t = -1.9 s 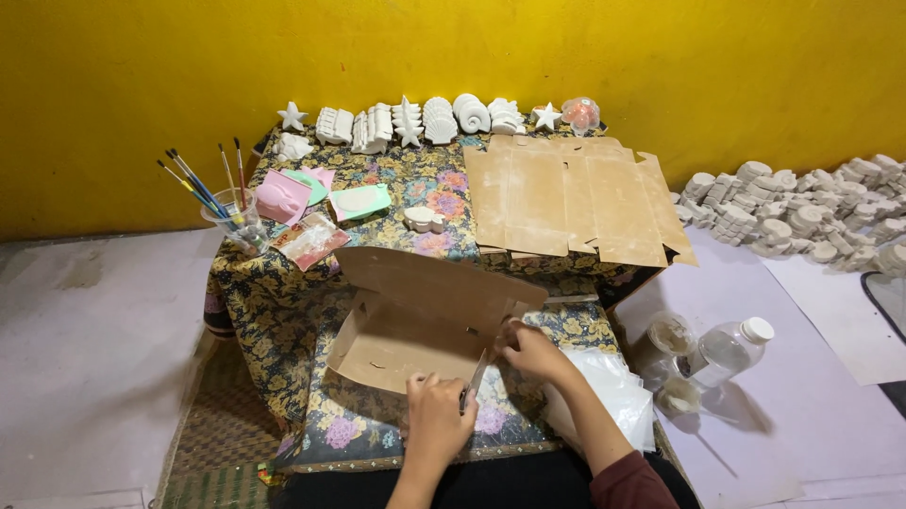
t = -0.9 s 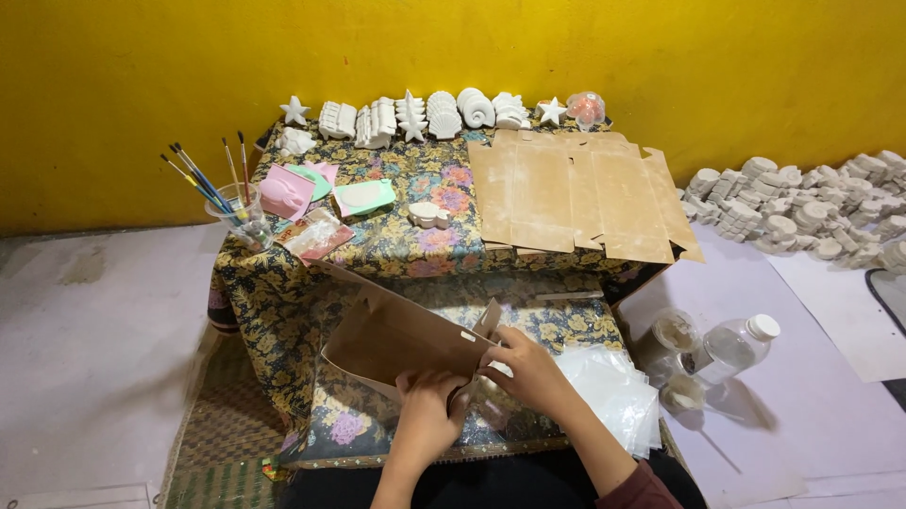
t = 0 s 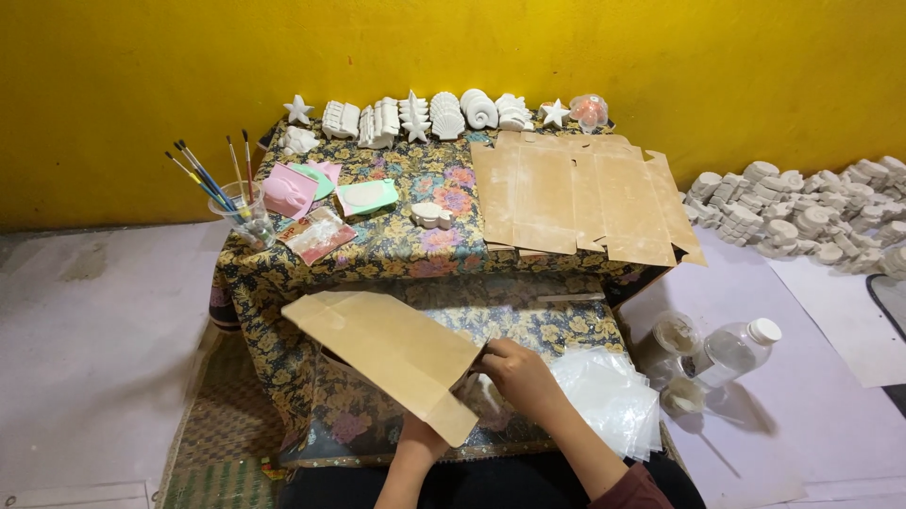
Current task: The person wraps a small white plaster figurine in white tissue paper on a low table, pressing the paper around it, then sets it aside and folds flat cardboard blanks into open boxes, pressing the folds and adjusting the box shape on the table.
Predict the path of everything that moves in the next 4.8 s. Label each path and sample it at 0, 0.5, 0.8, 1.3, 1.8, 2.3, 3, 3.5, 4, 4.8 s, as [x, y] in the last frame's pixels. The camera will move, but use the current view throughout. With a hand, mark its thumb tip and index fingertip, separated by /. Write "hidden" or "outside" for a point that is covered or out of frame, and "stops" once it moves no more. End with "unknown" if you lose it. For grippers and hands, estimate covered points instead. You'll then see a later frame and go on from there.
brown cardboard box with hinged lid: [389, 358] [388, 364] [391, 363] [403, 364] [445, 312] [459, 314] [481, 305] [493, 318] stops
left hand: [461, 393]/[467, 376] [469, 392]/[472, 370] [472, 389]/[472, 362] [488, 385]/[483, 354] [374, 353]/[348, 345] [374, 363]/[365, 353] [410, 364]/[399, 326] [453, 377]/[440, 364] [471, 378]/[443, 385] [470, 376]/[459, 358]
right hand: [479, 367]/[477, 364] [475, 363]/[482, 368] [485, 363]/[490, 374] [479, 355]/[478, 338] [527, 284]/[533, 271] [412, 408]/[428, 362] [519, 368]/[510, 367] [515, 373]/[528, 377] [495, 391]/[509, 388] [466, 378]/[481, 382]

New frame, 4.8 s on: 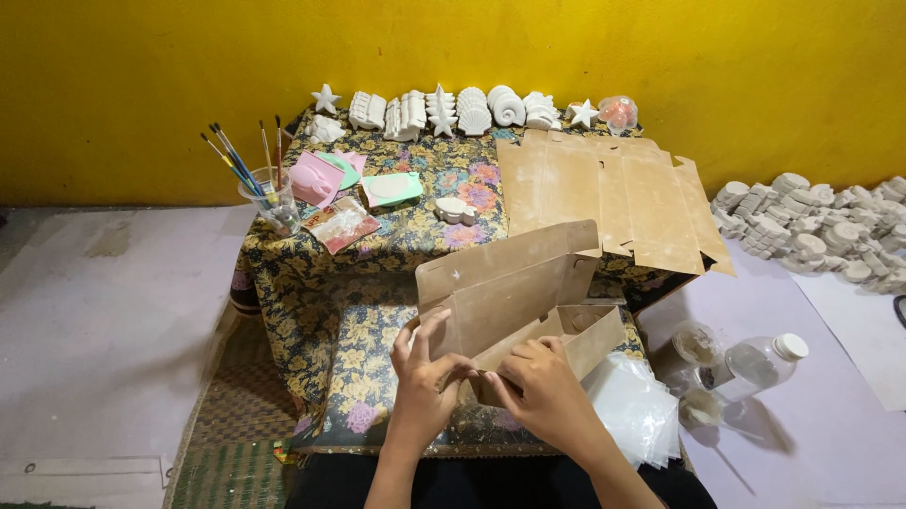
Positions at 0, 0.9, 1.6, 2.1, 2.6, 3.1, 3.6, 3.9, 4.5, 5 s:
brown cardboard box with hinged lid: [515, 314] [469, 330] [464, 328] [462, 339] [461, 330] [448, 331] [442, 339] stops
left hand: [493, 373]/[481, 355] [437, 355]/[410, 330] [379, 301]/[396, 304] [401, 304]/[399, 306] [495, 343]/[493, 318] [493, 308]/[494, 300] [514, 332]/[501, 337] [512, 329]/[504, 325] [510, 332]/[504, 328] [520, 346]/[522, 329]
right hand: [489, 375]/[504, 380] [570, 298]/[602, 263] [538, 289]/[539, 283] [518, 304]/[528, 304] [523, 307]/[526, 297] [547, 326]/[514, 304] [525, 319]/[529, 318] [528, 323]/[525, 317] [518, 332]/[520, 335] [520, 331]/[526, 330]

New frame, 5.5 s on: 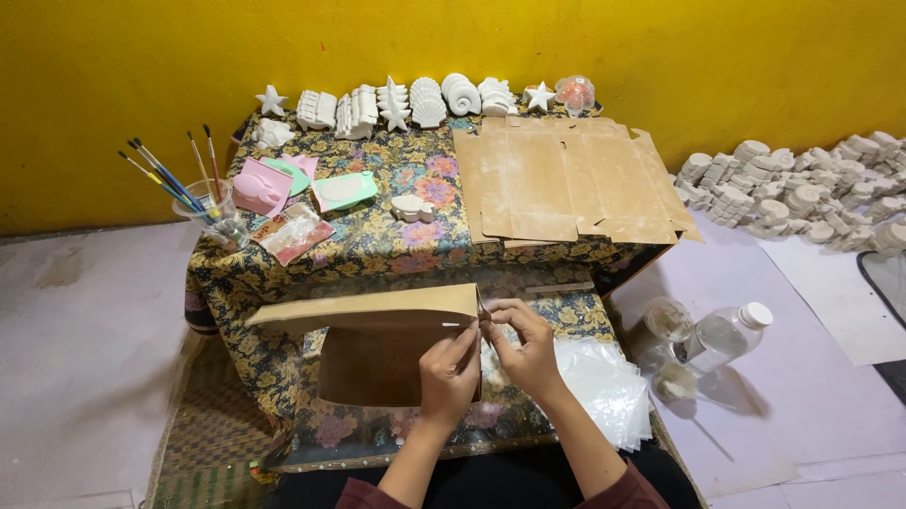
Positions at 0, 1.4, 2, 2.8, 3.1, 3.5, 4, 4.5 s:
brown cardboard box with hinged lid: [389, 342] [444, 348] [435, 336] [439, 331] [435, 324] [435, 319] [453, 327] [455, 328]
left hand: [478, 344]/[480, 323] [270, 333]/[300, 312] [348, 327]/[353, 296] [359, 325]/[352, 307] [385, 343]/[342, 303] [344, 331]/[343, 323] [366, 326]/[371, 326] [371, 327]/[371, 334]
right hand: [483, 327]/[480, 324] [513, 287]/[509, 274] [489, 314]/[499, 279] [356, 354]/[364, 310] [368, 290]/[361, 286] [370, 269]/[364, 268] [392, 343]/[396, 340] [389, 340]/[393, 338]

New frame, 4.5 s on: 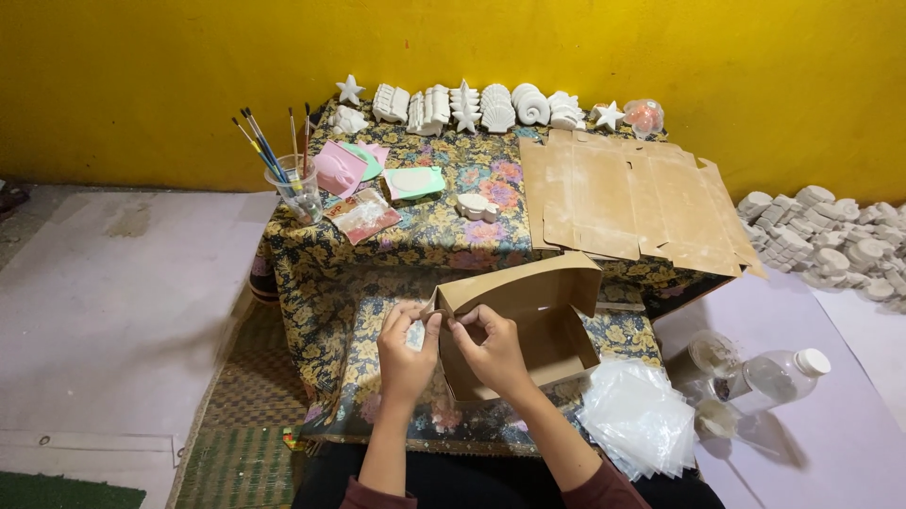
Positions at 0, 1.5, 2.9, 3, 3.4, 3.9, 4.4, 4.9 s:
brown cardboard box with hinged lid: [518, 325] [521, 331] [513, 353] [512, 349] [496, 345] stops
left hand: [438, 313]/[436, 320] [443, 321]/[439, 326] [449, 337]/[449, 302] [452, 333]/[457, 312] [434, 315]/[431, 332] [428, 320]/[402, 317] [472, 348]/[475, 332] [463, 346]/[463, 334]
right hand: [452, 328]/[456, 327] [465, 332]/[463, 335] [557, 359]/[567, 325] [560, 339]/[567, 329] [556, 307]/[558, 318] [560, 302]/[582, 285] [515, 349]/[516, 333] [524, 341]/[522, 326]

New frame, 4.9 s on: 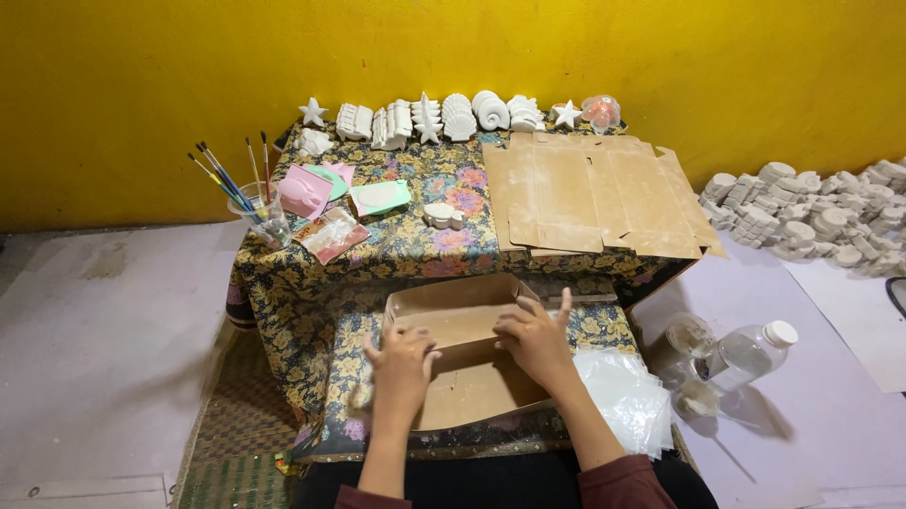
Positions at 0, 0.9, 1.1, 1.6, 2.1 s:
brown cardboard box with hinged lid: [467, 349] [458, 348] [442, 342] stops
left hand: [436, 352]/[436, 340] [404, 369]/[380, 365] [368, 363]/[372, 355] [368, 370]/[377, 377] [390, 332]/[375, 312]
right hand: [496, 341]/[493, 327] [536, 310]/[556, 288] [517, 311]/[513, 299] [436, 375]/[428, 364] [423, 368]/[430, 367]

